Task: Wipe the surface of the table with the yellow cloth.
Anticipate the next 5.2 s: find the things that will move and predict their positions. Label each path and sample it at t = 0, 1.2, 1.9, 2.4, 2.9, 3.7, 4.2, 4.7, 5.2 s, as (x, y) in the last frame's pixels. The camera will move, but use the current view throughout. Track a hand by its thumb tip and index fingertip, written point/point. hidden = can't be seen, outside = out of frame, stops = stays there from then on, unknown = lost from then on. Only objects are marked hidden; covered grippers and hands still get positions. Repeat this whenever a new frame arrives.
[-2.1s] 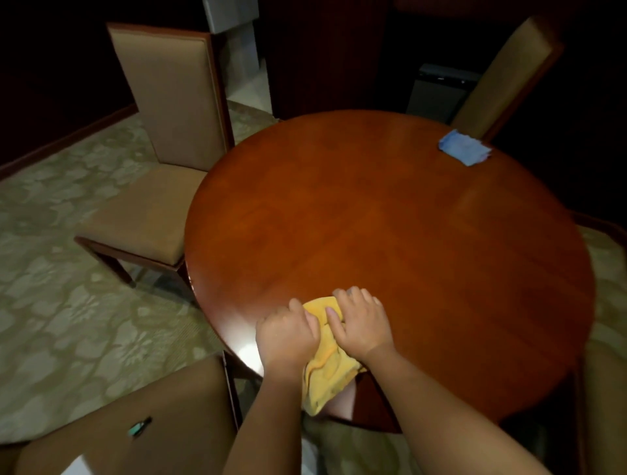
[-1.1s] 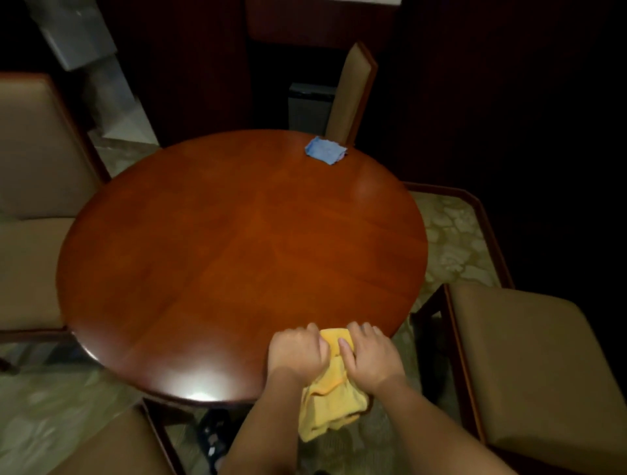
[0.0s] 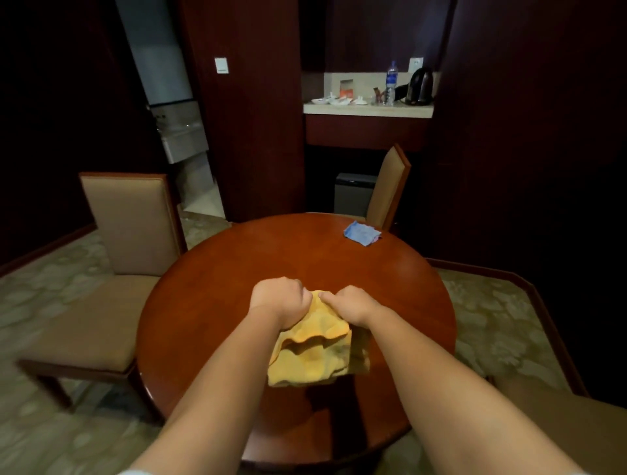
yellow cloth: (312, 340) (283, 273) (280, 274) (289, 316) (275, 300) (277, 298) (283, 263) (285, 243) (282, 232)
left hand: (308, 283)/(296, 296) (265, 233)/(251, 240) (281, 242)/(276, 243) (272, 296)/(265, 283) (254, 322)/(263, 319) (273, 284)/(269, 274) (280, 251)/(278, 242) (283, 231)/(283, 224) (278, 222)/(276, 216)
right hand: (320, 290)/(339, 310) (299, 232)/(300, 245) (288, 236)/(300, 246) (302, 268)/(314, 271) (312, 311)/(303, 315) (292, 287)/(298, 274) (295, 253)/(300, 244) (294, 234)/(300, 227) (291, 222)/(296, 217)

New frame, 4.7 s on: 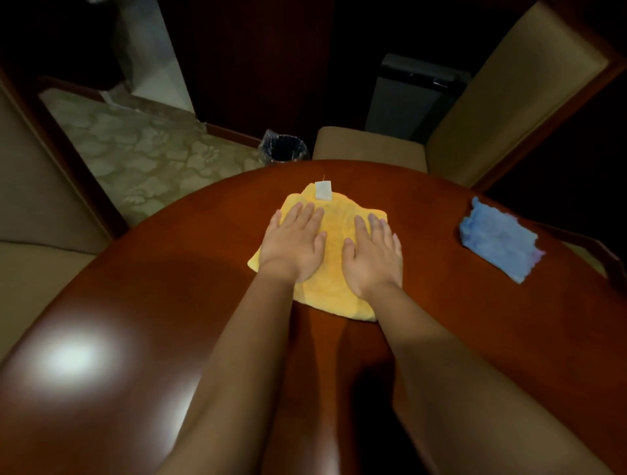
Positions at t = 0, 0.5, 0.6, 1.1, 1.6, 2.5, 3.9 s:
yellow cloth: (325, 255) (313, 212) (311, 221) (238, 340) outside (139, 403) (213, 265)
left hand: (324, 227)/(320, 202) (306, 192)/(300, 170) (304, 204)/(296, 181) (223, 323)/(211, 285) outside/(106, 420) (115, 390)/(128, 323) (210, 242)/(247, 218)
right hand: (349, 236)/(361, 212) (335, 193)/(343, 175) (336, 201)/(341, 182) (264, 308)/(272, 270) (171, 462)/(192, 391) (170, 368)/(195, 315) (236, 264)/(281, 247)

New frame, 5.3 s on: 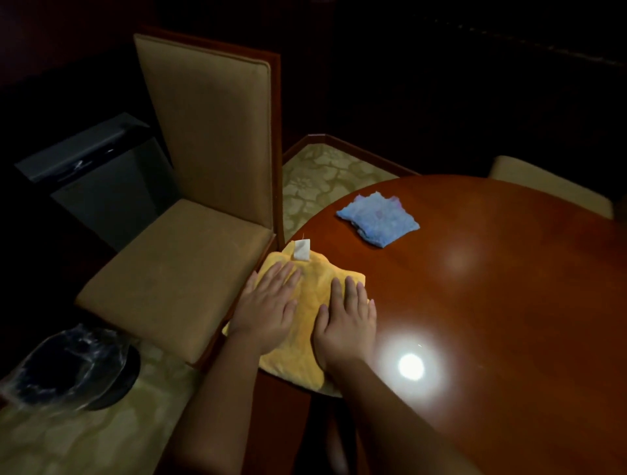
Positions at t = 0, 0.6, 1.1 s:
yellow cloth: (302, 318) (315, 273) (316, 267)
left hand: (296, 296)/(301, 262) (312, 250)/(327, 230) (317, 251)/(325, 228)
right hand: (326, 305)/(339, 274) (335, 265)/(355, 251) (341, 260)/(361, 246)

